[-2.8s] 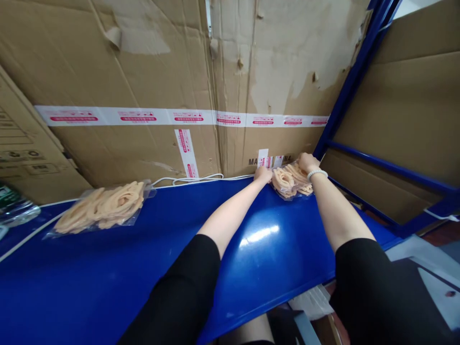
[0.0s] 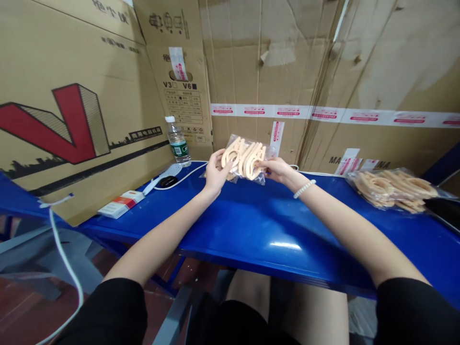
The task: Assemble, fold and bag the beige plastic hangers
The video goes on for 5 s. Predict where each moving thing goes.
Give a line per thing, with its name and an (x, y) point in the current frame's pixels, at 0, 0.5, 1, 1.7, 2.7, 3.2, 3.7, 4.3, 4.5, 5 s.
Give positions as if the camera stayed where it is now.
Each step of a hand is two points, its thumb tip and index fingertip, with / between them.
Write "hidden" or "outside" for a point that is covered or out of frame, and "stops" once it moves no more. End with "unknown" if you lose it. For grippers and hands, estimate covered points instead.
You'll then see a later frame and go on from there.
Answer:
clear plastic bag: (244, 159) (280, 178) (289, 213) (286, 216) (283, 214) (282, 211) (281, 210) (279, 210) (281, 208) (269, 199)
bunch of folded beige hangers: hidden hidden (292, 195) (283, 196) (278, 196) (276, 195) (278, 195) (282, 194) (287, 193) (303, 187)
pair of folded beige hangers: hidden hidden (289, 220) (280, 223) (276, 221) stops
left hand: (232, 161)/(225, 149) (261, 187)/(263, 171) (272, 220)/(285, 226) (258, 202)/(250, 206) (258, 197)/(253, 196) (261, 198)/(256, 193) (262, 200)/(257, 194) (262, 198)/(259, 192) (260, 194)/(257, 189) (249, 189)/(249, 185)
right hand: (254, 165)/(255, 163) (292, 189)/(289, 180) (306, 186)/(305, 175) (315, 212)/(309, 215) (317, 213)/(294, 206) (293, 206)/(282, 195) (284, 197)/(283, 200) (284, 202)/(282, 194) (290, 196)/(286, 188) (310, 186)/(304, 180)

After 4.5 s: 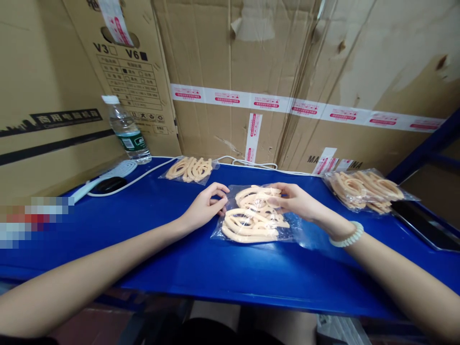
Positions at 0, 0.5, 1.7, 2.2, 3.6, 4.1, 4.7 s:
clear plastic bag: (254, 215) (242, 203) (239, 203) (242, 203) (189, 167) stops
bunch of folded beige hangers: (259, 200) (279, 191) (287, 185) (287, 185) (286, 182) (265, 180) (260, 170)
pair of folded beige hangers: (249, 227) (249, 227) (249, 227) (239, 216) (261, 192) (258, 188) (253, 173)
left hand: (229, 199)/(228, 193) (218, 192)/(218, 187) (213, 198)/(217, 186) (217, 202)/(222, 188) (243, 203)/(255, 194) (255, 192)/(259, 178) (246, 176)/(253, 163)
right hand: (265, 201)/(261, 191) (287, 188)/(281, 180) (262, 210)/(259, 202) (255, 228)/(247, 207) (270, 198)/(275, 178) (261, 195)/(259, 177) (265, 179)/(268, 165)

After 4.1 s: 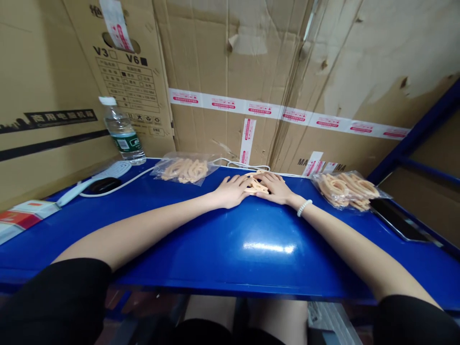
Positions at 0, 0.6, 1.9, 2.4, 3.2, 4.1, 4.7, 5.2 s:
bunch of folded beige hangers: (259, 180) (254, 171) (262, 175) stops
pair of folded beige hangers: (252, 188) (247, 174) (249, 181) hidden hidden hidden hidden hidden
beige hanger connector plate: hidden hidden hidden hidden (261, 198) (279, 192) (275, 196) (272, 207)
curved beige hanger arm: hidden hidden hidden hidden hidden (243, 219) (240, 227) (238, 231)
left hand: (249, 192)/(253, 179) (240, 177)/(247, 165) (245, 184)/(254, 171) (250, 199)/(250, 180) (241, 185)/(240, 186) (259, 204)/(256, 206) (255, 209)/(253, 221) (256, 213)/(249, 224)
right hand: (255, 195)/(253, 178) (258, 180)/(261, 167) (265, 202)/(267, 186) (264, 197)/(262, 200) (264, 201)/(262, 203) (264, 205)/(265, 204) (264, 206)/(261, 210) (268, 216)/(260, 220)

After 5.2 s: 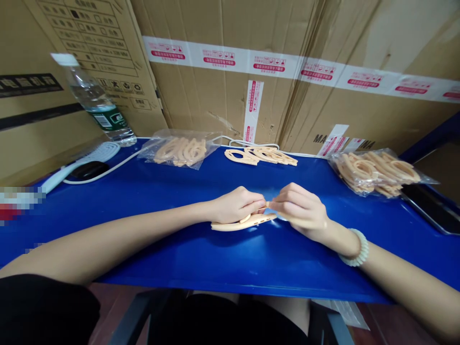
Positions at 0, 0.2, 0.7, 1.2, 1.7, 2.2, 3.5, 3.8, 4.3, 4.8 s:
beige hanger connector plate: (291, 211) (314, 195) (301, 189) stops
curved beige hanger arm: (243, 223) (244, 215) (249, 195) (251, 199) (252, 198) (277, 190) (298, 192) (313, 190) (286, 185) (287, 187)
beige hanger connector plate: hidden hidden (248, 178) (248, 177) (246, 184) (263, 178) (249, 173) (242, 170) (240, 167) (240, 166)
curved beige hanger arm: hidden hidden (237, 193) (235, 200) (232, 213) (252, 201) (248, 191) (241, 188) (239, 184) (239, 184)
beige hanger hook: hidden hidden (256, 195) (257, 201) hidden hidden (265, 187) (256, 181) (255, 178) (255, 177)
left hand: (265, 203)/(256, 215) (266, 193)/(261, 207) (244, 169)/(254, 169) (256, 190)/(258, 167) (243, 202)/(263, 172) (266, 193)/(268, 190) (256, 179)/(253, 188) (248, 175)/(246, 182) (244, 171)/(243, 179) (245, 171)/(244, 179)
right hand: (280, 210)/(270, 213) (295, 191)/(286, 193) (301, 196)/(303, 172) (276, 205)/(265, 193) (262, 225)/(246, 219) (269, 215)/(267, 218) (272, 206)/(273, 214) (276, 206)/(275, 213) (290, 197)/(286, 202) (303, 197)/(300, 191)

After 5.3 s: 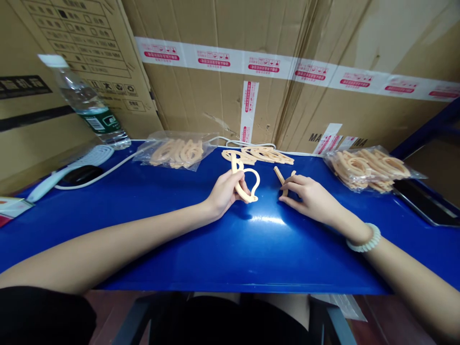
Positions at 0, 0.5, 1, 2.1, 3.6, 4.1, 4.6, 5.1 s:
beige hanger connector plate: (239, 166) (243, 168) (251, 165) (281, 206) (306, 170) (295, 181) (293, 178) (293, 178)
curved beige hanger arm: (238, 185) (239, 188) (242, 185) (251, 204) (237, 193) (242, 190) (246, 203) (246, 204)
beige hanger hook: (254, 178) (257, 182) (265, 189) hidden (255, 190) (257, 183) (259, 188) (281, 193)
left hand: (245, 171)/(242, 180) (246, 179)/(247, 181) (251, 178)/(253, 181) (254, 197)/(259, 195) (245, 176)/(250, 177) (242, 176)/(243, 177) (248, 184)/(249, 182) (248, 185)/(252, 180)
right hand: (280, 199)/(279, 194) (275, 204)/(264, 185) (269, 217)/(256, 202) (271, 201)/(269, 211) (307, 170)/(302, 174) (303, 186)/(293, 189) (271, 221)/(257, 207) (271, 224)/(261, 217)

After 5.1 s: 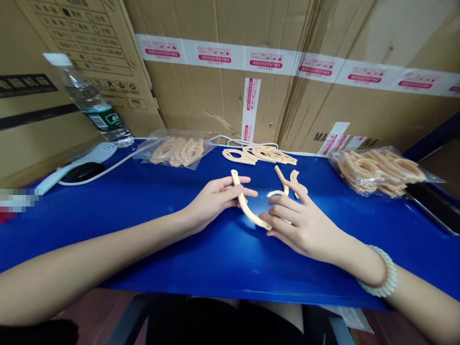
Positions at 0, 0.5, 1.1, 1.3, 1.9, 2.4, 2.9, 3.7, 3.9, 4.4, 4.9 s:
beige hanger connector plate: (298, 185) (298, 185) (298, 185) (298, 185) (298, 185) (298, 185) (298, 185) (296, 176) (298, 178) (303, 179) hidden
curved beige hanger arm: (244, 205) (251, 205) (241, 200) (241, 201) (234, 184) (244, 179) (243, 178) (243, 173) stops
beige hanger hook: (280, 195) (292, 193) (280, 206) (278, 220) (277, 190) (271, 186) (270, 183) (259, 180) stops
left hand: (246, 185)/(251, 180) (253, 208)/(262, 189) (260, 222)/(254, 223) (259, 222)/(253, 226) (252, 209)/(255, 215) (249, 204)/(255, 203) (247, 203)/(253, 200) (245, 202)/(255, 194) (245, 203)/(255, 195) (246, 203)/(255, 196) (250, 206)/(257, 197)
right hand: (269, 227)/(259, 219) (272, 217)/(266, 210) (264, 231)/(262, 222) (261, 236)/(262, 228) (270, 207)/(266, 202) (271, 198)/(266, 197) (272, 203)/(262, 196) (295, 191)/(291, 186) (297, 193)/(295, 187) (301, 194)/(300, 191) (295, 190)/(293, 186)

